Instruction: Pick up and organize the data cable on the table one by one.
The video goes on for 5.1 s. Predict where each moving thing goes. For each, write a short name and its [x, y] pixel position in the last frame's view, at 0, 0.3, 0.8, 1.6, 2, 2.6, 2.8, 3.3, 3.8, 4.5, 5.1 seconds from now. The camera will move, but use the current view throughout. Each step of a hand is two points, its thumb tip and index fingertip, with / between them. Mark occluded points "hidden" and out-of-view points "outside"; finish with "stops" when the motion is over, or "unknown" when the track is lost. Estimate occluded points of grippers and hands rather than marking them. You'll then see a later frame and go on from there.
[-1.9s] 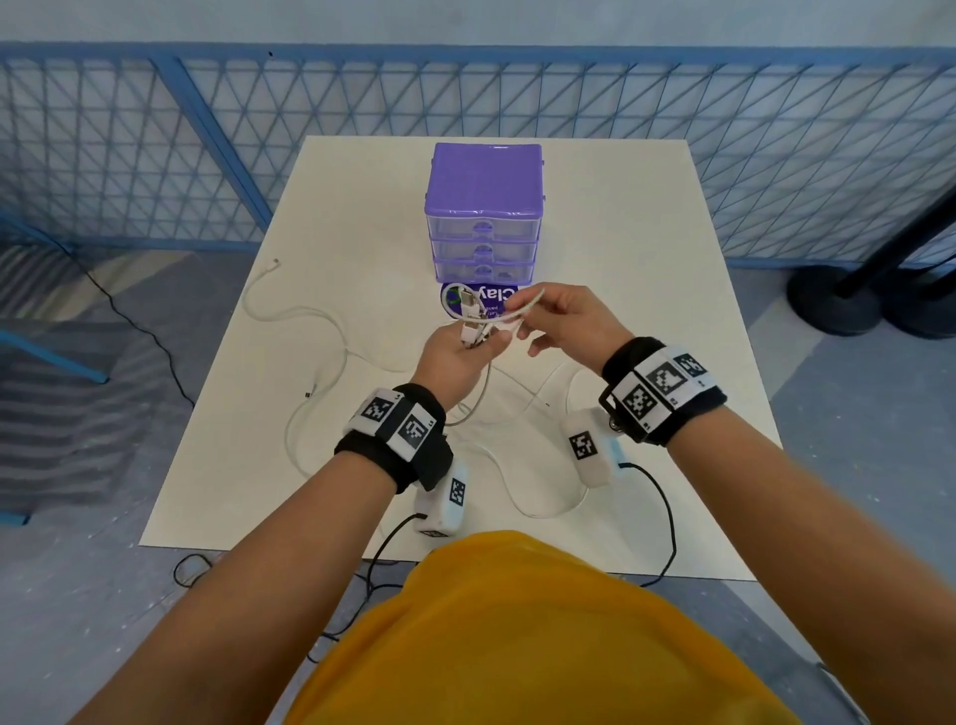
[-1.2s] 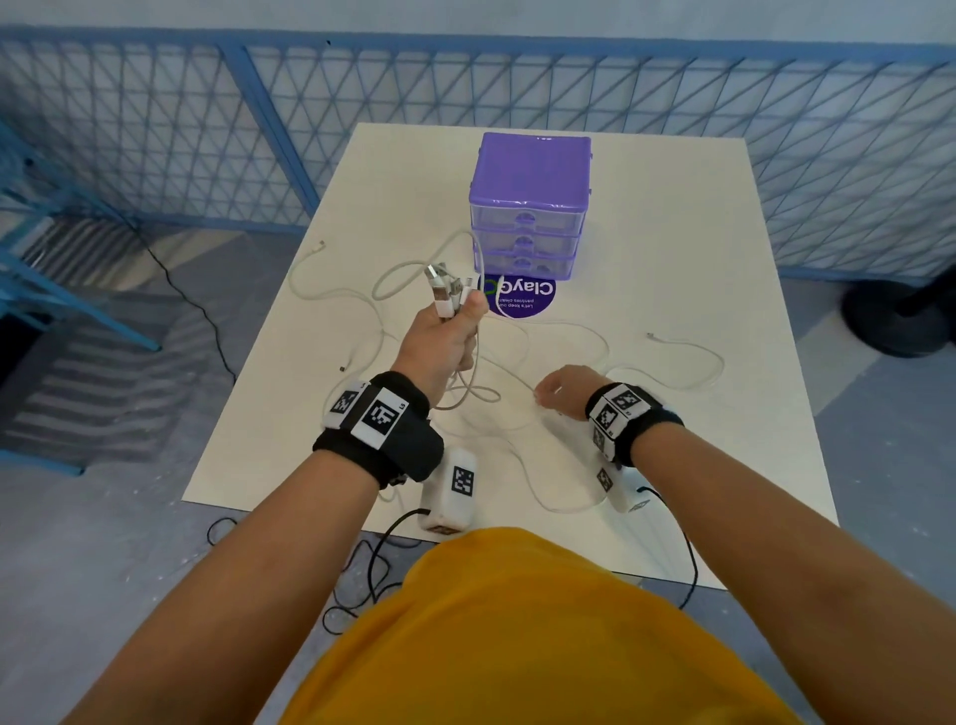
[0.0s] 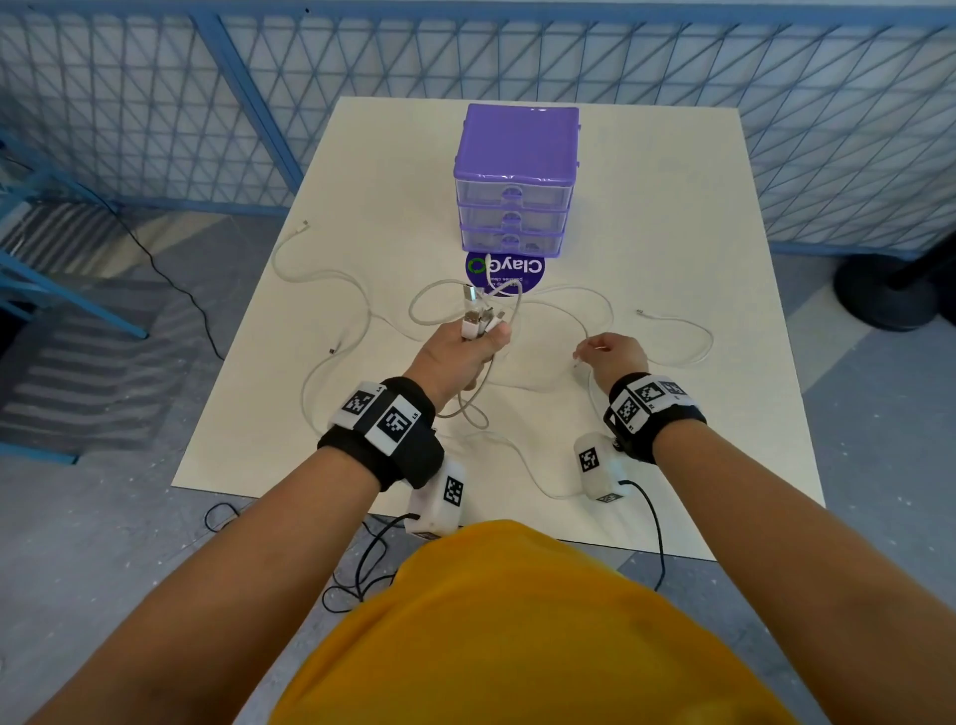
bundle of white data cables: [478, 323] [478, 318] [502, 321] [486, 289] [492, 272] [510, 267] [516, 260] [527, 268] [527, 268] [530, 251] [514, 259]
left hand: [504, 324]/[498, 343] [504, 315]/[499, 334] [514, 330]/[514, 341] [518, 292]/[491, 310] [520, 254]/[495, 297] [532, 245]/[543, 272] [546, 247]/[558, 268] [484, 200]/[532, 214] [554, 247]/[543, 240] [537, 246]/[527, 229] [549, 241]/[540, 234]
right hand: [578, 350]/[573, 354] [595, 352]/[596, 359] [659, 375]/[663, 350] [656, 306]/[639, 307] [568, 318]/[561, 272] [522, 301]/[505, 288] [537, 284]/[520, 305] [553, 288]/[532, 307] [543, 279]/[534, 309] [539, 273]/[533, 286] [532, 270]/[524, 293]

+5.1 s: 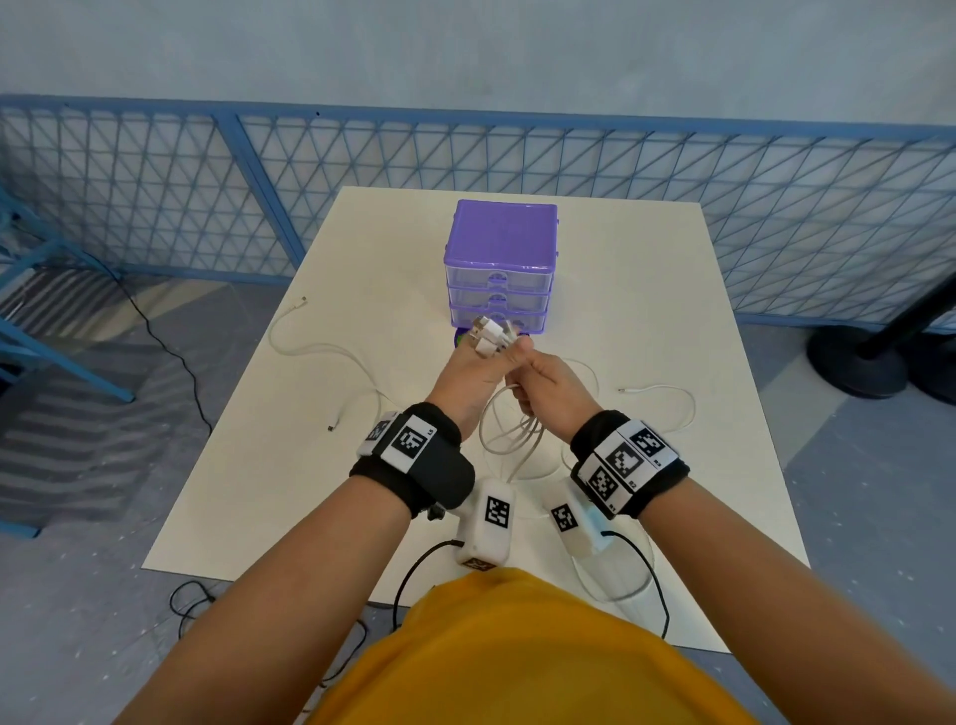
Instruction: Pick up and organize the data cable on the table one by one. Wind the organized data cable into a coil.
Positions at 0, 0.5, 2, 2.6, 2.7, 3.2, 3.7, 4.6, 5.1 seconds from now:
bundle of white data cables: [497, 345] [477, 368] [481, 361] [494, 335] [507, 329] [528, 362] [529, 333] [489, 335] [489, 345]
left hand: [530, 330]/[521, 323] [442, 299]/[465, 320] [453, 298]/[477, 325] [482, 304]/[494, 306] [489, 325]/[483, 314] [539, 375]/[531, 355] [505, 317]/[515, 354] [480, 304]/[510, 327] [462, 301]/[498, 320]
right hand: [515, 354]/[507, 378] [517, 406]/[501, 429] [517, 367]/[529, 313] [525, 349]/[518, 364] [543, 340]/[534, 352] [534, 350]/[526, 354] [556, 346]/[547, 362] [514, 353]/[508, 356] [506, 370]/[502, 352]

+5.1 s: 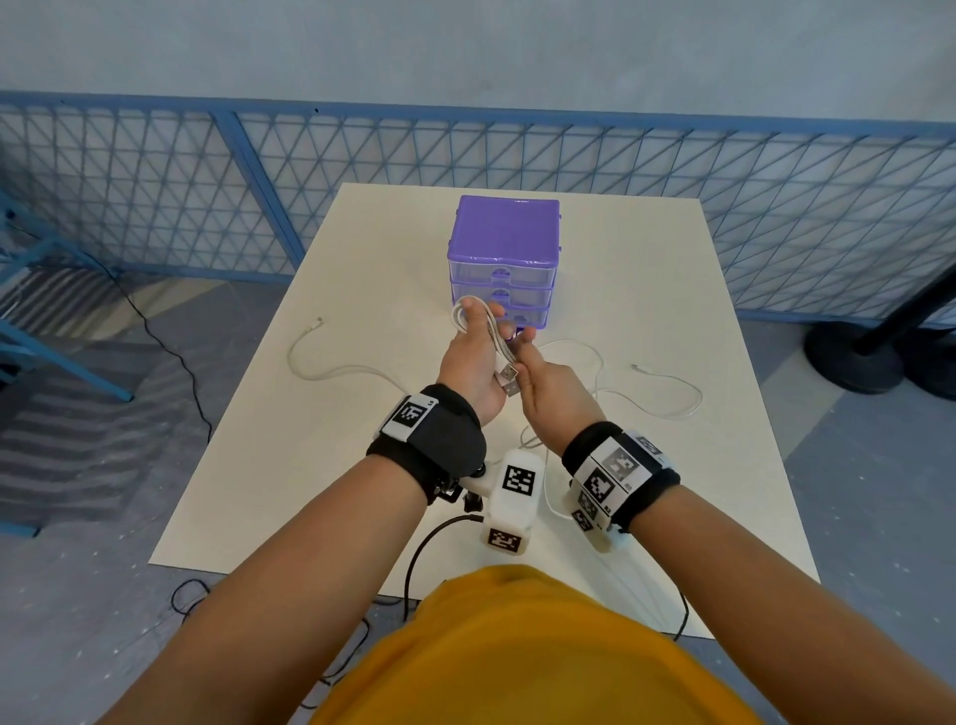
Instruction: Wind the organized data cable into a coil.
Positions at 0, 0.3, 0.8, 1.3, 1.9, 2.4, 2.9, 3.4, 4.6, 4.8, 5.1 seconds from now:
bundle of white data cables: [496, 338] [477, 350] [460, 328] [529, 351] [539, 362] [532, 335] [518, 349] [499, 352] [409, 334] [428, 324] [489, 367]
left hand: [469, 293]/[506, 312] [434, 279]/[466, 299] [441, 263]/[470, 303] [528, 293]/[553, 318] [550, 345]/[562, 364] [540, 324]/[552, 345] [528, 330]/[547, 324] [487, 311]/[507, 318] [391, 286]/[404, 296] [438, 286]/[449, 302] [502, 362]/[500, 354]
right hand: [513, 362]/[508, 345] [517, 369]/[530, 383] [569, 347]/[569, 366] [547, 311]/[533, 326] [559, 317]/[559, 320] [561, 323]/[546, 348] [535, 341]/[517, 344] [523, 369]/[522, 351] [656, 328]/[658, 327] [612, 319]/[606, 337] [651, 295]/[646, 300]

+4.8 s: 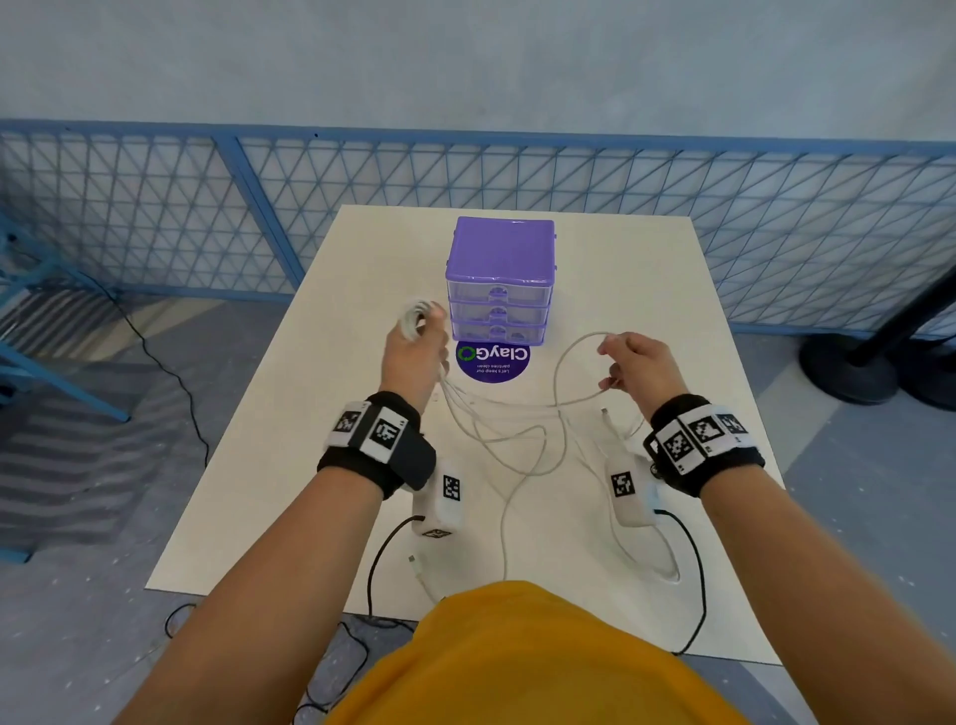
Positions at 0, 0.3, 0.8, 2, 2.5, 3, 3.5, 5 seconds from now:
bundle of white data cables: [427, 344] [488, 385] [454, 381] [399, 373] [446, 336] [488, 343] [465, 333] [513, 340]
left hand: [437, 307]/[448, 322] [501, 380]/[499, 372] [452, 384]/[448, 370] [409, 361]/[401, 373] [476, 323]/[473, 327] [513, 312]/[511, 344] [476, 293]/[483, 310] [531, 326]/[545, 359]
right hand: [608, 337]/[603, 354] [646, 313]/[641, 318] [697, 326]/[698, 328] [677, 345]/[674, 337] [597, 401]/[589, 404] [526, 336]/[501, 351] [511, 376]/[513, 404] [547, 324]/[536, 306]

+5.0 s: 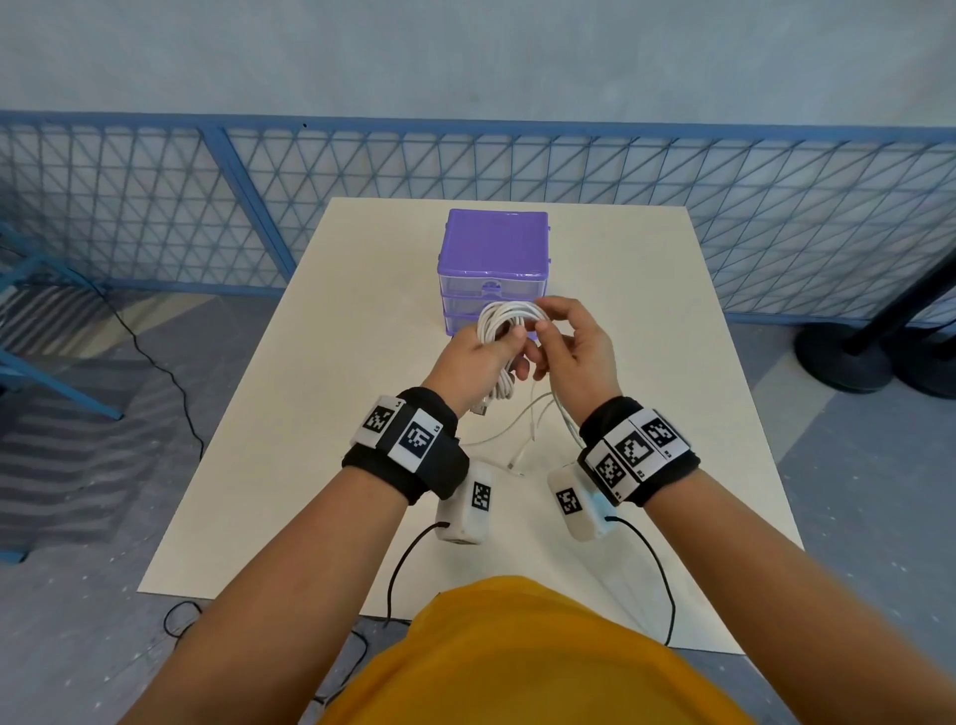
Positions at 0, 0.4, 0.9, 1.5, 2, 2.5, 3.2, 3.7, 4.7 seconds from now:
bundle of white data cables: [505, 338] [512, 340] [516, 346] [506, 360] [479, 345] [409, 321] [507, 394] [500, 367] [493, 372]
left hand: [524, 323]/[538, 357] [534, 321]/[551, 336] [534, 321]/[545, 357] [523, 322]/[549, 329] [480, 301]/[495, 314] [416, 288]/[425, 308] [540, 416]/[551, 399] [515, 393]/[541, 367] [505, 327]/[519, 337]
right hand: [540, 321]/[528, 303] [551, 314]/[542, 303] [545, 333]/[533, 303] [529, 332]/[515, 327] [513, 350]/[517, 356] [531, 398]/[543, 417] [520, 340]/[513, 340] [552, 334]/[536, 336] [520, 352]/[516, 354]

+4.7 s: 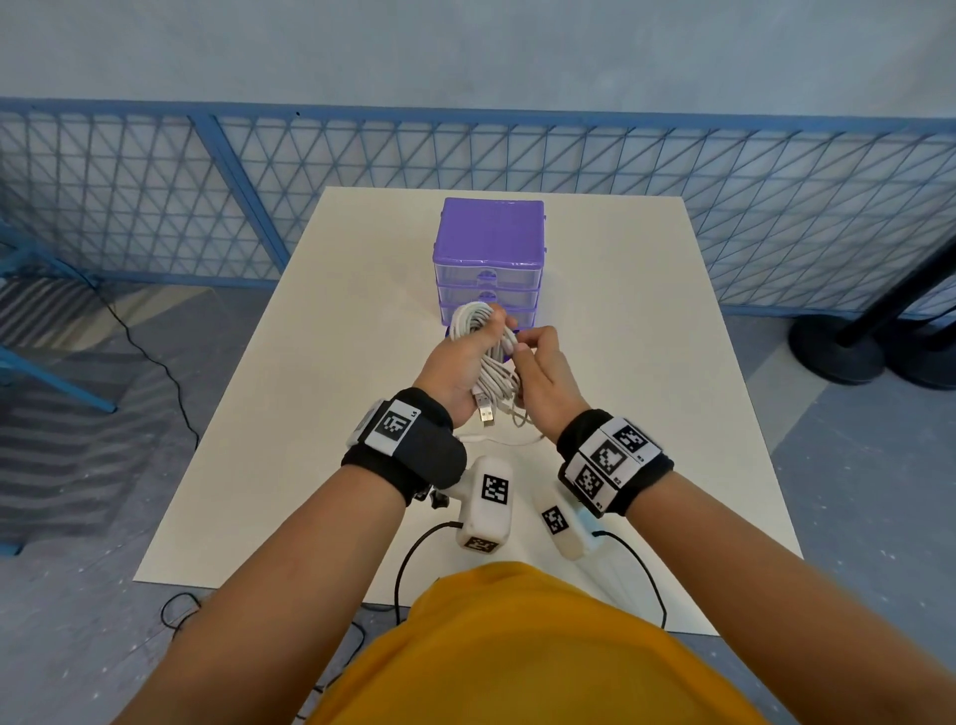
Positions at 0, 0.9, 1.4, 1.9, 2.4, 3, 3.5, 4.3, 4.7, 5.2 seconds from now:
bundle of white data cables: [488, 359] [450, 352] [430, 345] [495, 379] [497, 395] [495, 370] [495, 372] [492, 363] [481, 354] [509, 379]
left hand: [500, 314]/[515, 324] [446, 307]/[452, 316] [441, 310]/[445, 318] [520, 308]/[524, 363] [528, 404]/[531, 386] [509, 382]/[526, 358] [523, 370]/[533, 348] [522, 333]/[515, 333] [498, 327]/[487, 326] [539, 338]/[532, 338]
right hand: [515, 339]/[511, 341] [503, 382]/[501, 397] [531, 397]/[527, 413] [517, 335]/[502, 345] [501, 337]/[517, 336] [522, 328]/[527, 322] [513, 332]/[507, 331] [506, 335]/[515, 357] [468, 390]/[479, 353] [519, 363]/[480, 374]

